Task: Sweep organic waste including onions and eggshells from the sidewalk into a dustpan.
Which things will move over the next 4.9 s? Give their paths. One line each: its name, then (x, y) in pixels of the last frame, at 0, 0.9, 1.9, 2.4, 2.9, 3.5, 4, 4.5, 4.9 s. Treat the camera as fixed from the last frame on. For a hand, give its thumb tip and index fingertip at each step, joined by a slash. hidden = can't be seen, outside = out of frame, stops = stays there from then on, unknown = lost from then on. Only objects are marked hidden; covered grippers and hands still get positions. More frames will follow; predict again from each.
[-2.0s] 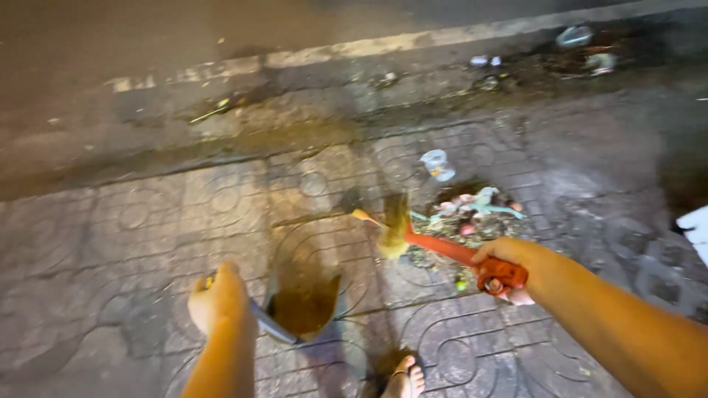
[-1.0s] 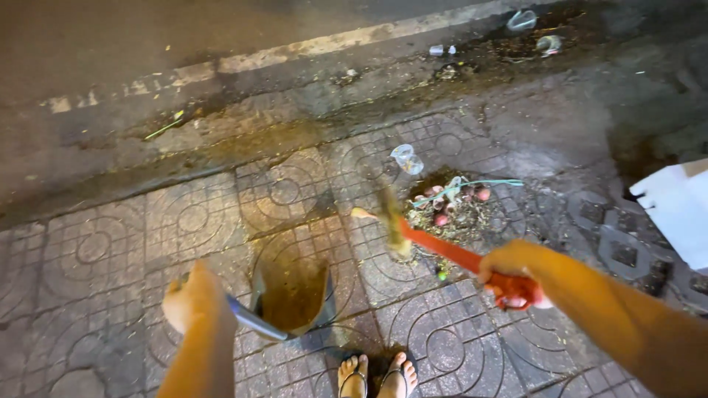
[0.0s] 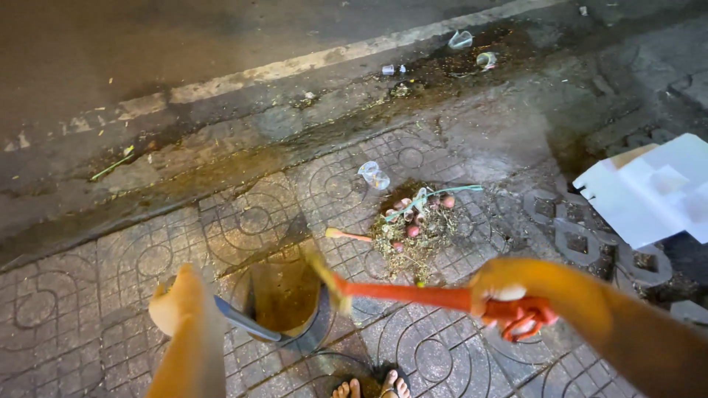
red-handled straw broom: (400, 293) (335, 228) (386, 230) (383, 221) (381, 242) (453, 236) (546, 268) (559, 229) (537, 248)
dustpan with long blue handle: (283, 300) (257, 281) (292, 230) (262, 246) (270, 249) (315, 243) (366, 256) (412, 252) (437, 239)
left hand: (194, 265)/(171, 281) (153, 256)/(134, 269) (207, 201)/(203, 205) (194, 207)/(190, 210) (196, 210)/(194, 214) (255, 202)/(254, 203) (315, 213)/(315, 213) (358, 224)/(355, 223) (388, 221)/(384, 220)
right hand: (495, 296)/(496, 297) (393, 238)/(395, 241) (449, 253)/(445, 259) (428, 254)/(424, 253) (441, 257)/(440, 264) (522, 282)/(521, 290) (577, 318)/(582, 320) (596, 262)/(599, 262) (593, 282)/(590, 276)

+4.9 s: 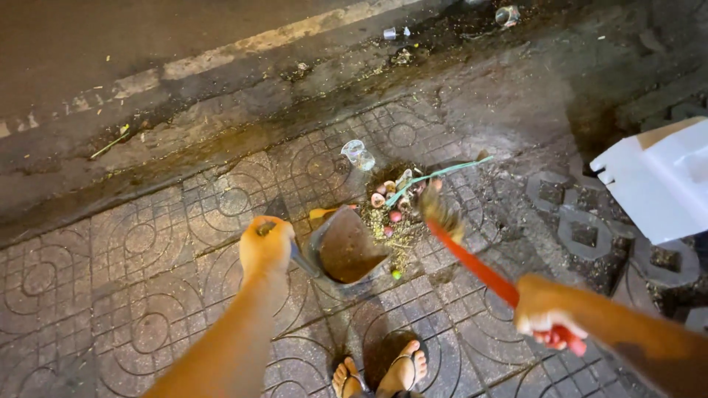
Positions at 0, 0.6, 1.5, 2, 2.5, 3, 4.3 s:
red-handled straw broom: (473, 263) (438, 290) (472, 190) (426, 239) (440, 255) (458, 213) (423, 240)
long green strip: (434, 174) (434, 174) (434, 174) (434, 174) (406, 196) (396, 191) (396, 191)
pile of onions, eggshells and scraps: (395, 206) (401, 193) (394, 205) (372, 220) (375, 222) (365, 229) (342, 243)
left hand: (288, 227)/(286, 225) (295, 202)/(293, 198) (260, 232)/(250, 227) (256, 222)/(256, 223) (255, 222)/(254, 224) (241, 224)/(233, 225) (248, 222)/(242, 222)
right hand: (528, 310)/(527, 302) (563, 325)/(533, 294) (529, 235)/(525, 230) (516, 295)/(491, 270) (566, 307)/(516, 275) (556, 256)/(541, 242) (566, 292)/(516, 263)

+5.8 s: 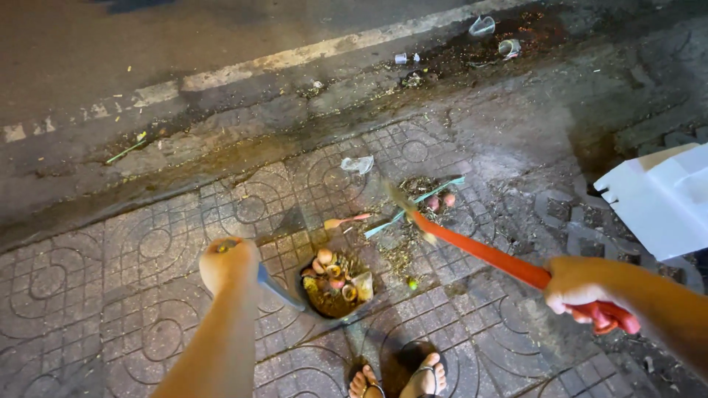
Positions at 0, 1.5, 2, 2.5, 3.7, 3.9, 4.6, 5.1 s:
red-handled straw broom: (473, 248) (390, 306) (411, 302) (425, 277) (419, 182) (416, 202) (455, 269) (451, 219)
dustpan with long blue handle: (336, 284) (325, 301) (328, 297) (317, 303) (362, 261) (361, 264) (360, 292) (377, 327)
clear plastic cup: (357, 165) (357, 165) (357, 165) (357, 165) (352, 195) (350, 217) (375, 248) (375, 248)
pile of onions, eggshells and scraps: (337, 277) (318, 301) (330, 280) (330, 280) (330, 280) (330, 280) (325, 271) (345, 301)
left hand: (243, 243)/(240, 241) (238, 251)/(235, 247) (240, 267)/(235, 265) (231, 262)/(223, 265) (251, 261)/(249, 266) (253, 262)/(251, 268) (291, 262)/(282, 269) (278, 324)/(269, 336)
right hand: (565, 312)/(543, 285) (483, 381)/(470, 353) (496, 358)/(470, 328) (525, 336)/(489, 305) (486, 179)/(466, 182) (495, 196)/(462, 203) (571, 289)/(520, 268) (550, 229)/(515, 225)

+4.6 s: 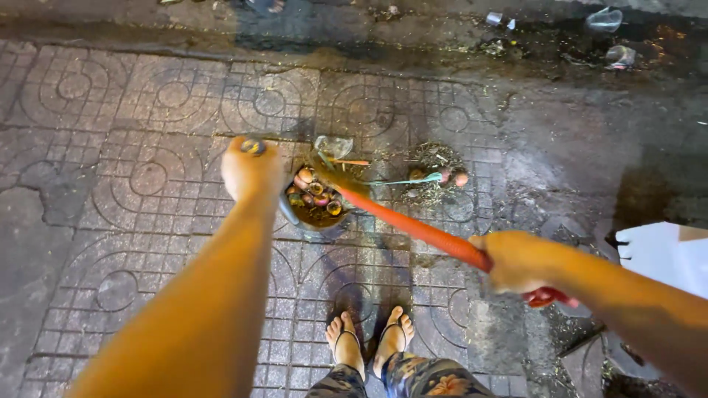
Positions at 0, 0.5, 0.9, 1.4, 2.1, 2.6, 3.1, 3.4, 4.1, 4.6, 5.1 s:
red-handled straw broom: (407, 224) (424, 174) (379, 190) (359, 240) outside outside outside outside outside outside outside
dustpan with long blue handle: (315, 202) (314, 236) (292, 247) (294, 278) outside outside outside outside outside outside outside
clear plastic cup: (333, 146) (333, 146) (316, 184) (293, 235) outside outside outside stops
pile of onions, eggshells and scraps: (315, 193) (317, 225) (303, 227) (306, 250) (268, 355) outside outside stops
left hand: (266, 144)/(257, 146) (230, 186)/(219, 192) (236, 197)/(217, 196) (250, 225)/(238, 226) (215, 376)/(207, 378) outside outside outside outside outside outside
right hand: (497, 286)/(466, 251) (506, 222)/(481, 209) (446, 210)/(444, 209) (426, 289)/(428, 285) outside outside outside outside outside outside outside

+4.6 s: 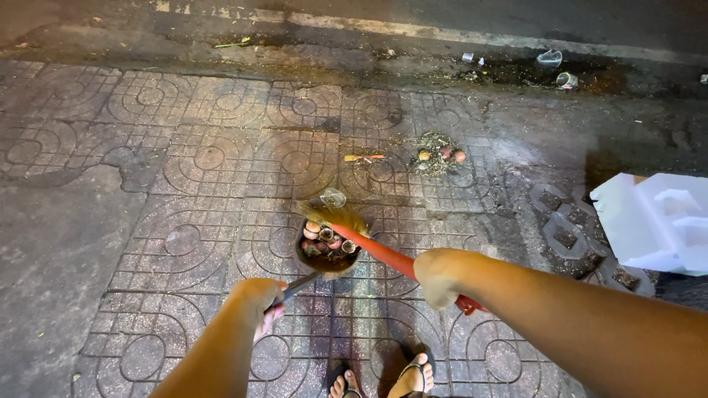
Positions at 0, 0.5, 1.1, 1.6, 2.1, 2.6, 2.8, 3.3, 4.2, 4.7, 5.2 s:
red-handled straw broom: (378, 251) (385, 255) (384, 251) (390, 256) (397, 256) (399, 257) (397, 259) (398, 257) (399, 256) (402, 260) (402, 253)
dustpan with long blue handle: (327, 248) (331, 248) (331, 246) (333, 246) (338, 248) (338, 246) (338, 247) (341, 244) (342, 244) (342, 247) (347, 241)
left hand: (279, 298)/(289, 289) (279, 287)/(290, 290) (277, 280)/(287, 294) (285, 257)/(295, 267) (302, 240)/(305, 248) (300, 238)/(301, 245) (299, 239)/(302, 244) (297, 239)/(299, 242) (297, 247)/(303, 253) (294, 245)/(298, 258) (292, 225)/(295, 242)
right hand: (445, 302)/(440, 286) (451, 306)/(448, 292) (449, 302)/(449, 292) (459, 315)/(456, 303) (458, 309)/(461, 305) (459, 311)/(461, 306) (458, 314)/(461, 308) (456, 311)/(456, 306) (453, 309)/(453, 304) (459, 313)/(459, 306) (465, 306)/(464, 305)

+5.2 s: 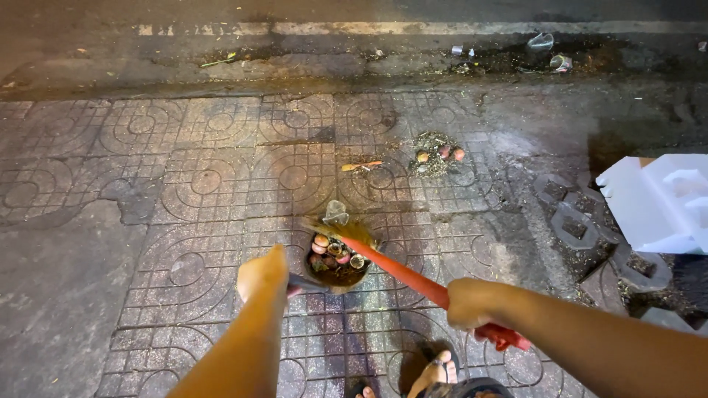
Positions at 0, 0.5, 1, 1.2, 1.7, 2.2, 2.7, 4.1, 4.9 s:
red-handled straw broom: (394, 269) (431, 217) (473, 148) (494, 131) (437, 86) (394, 79) (352, 125) (431, 107) (467, 78)
dustpan with long blue handle: (337, 262) (367, 225) (395, 205) (397, 188) (380, 141) (360, 140) (320, 164) (346, 126) (390, 100)
clear plastic cup: (335, 212) (335, 212) (386, 150) (387, 138) hidden hidden hidden hidden hidden
small orange spoon: (362, 166) (362, 166) (362, 166) (362, 166) (362, 166) (362, 166) (362, 166) (416, 83) (454, 60)
pile of onions, eggshells and scraps: (335, 253) (362, 224) (387, 209) (389, 192) (376, 147) (357, 146) (316, 173) (343, 138) (385, 109)
left hand: (279, 252)/(284, 267) (335, 182)/(322, 191) (343, 134)/(331, 151) (327, 123)/(322, 140) (305, 99)/(302, 120) (271, 105)/(270, 126) (228, 127)/(223, 149) (295, 85)/(292, 101) (333, 57)/(330, 69)
right hand: (461, 320)/(461, 318) (506, 244)/(497, 244) (544, 163)/(529, 167) (545, 151)/(535, 153) (485, 107)/(476, 111) (437, 100)/(426, 103) (385, 130)/(390, 136) (459, 114)/(462, 123) (494, 84)/(493, 93)

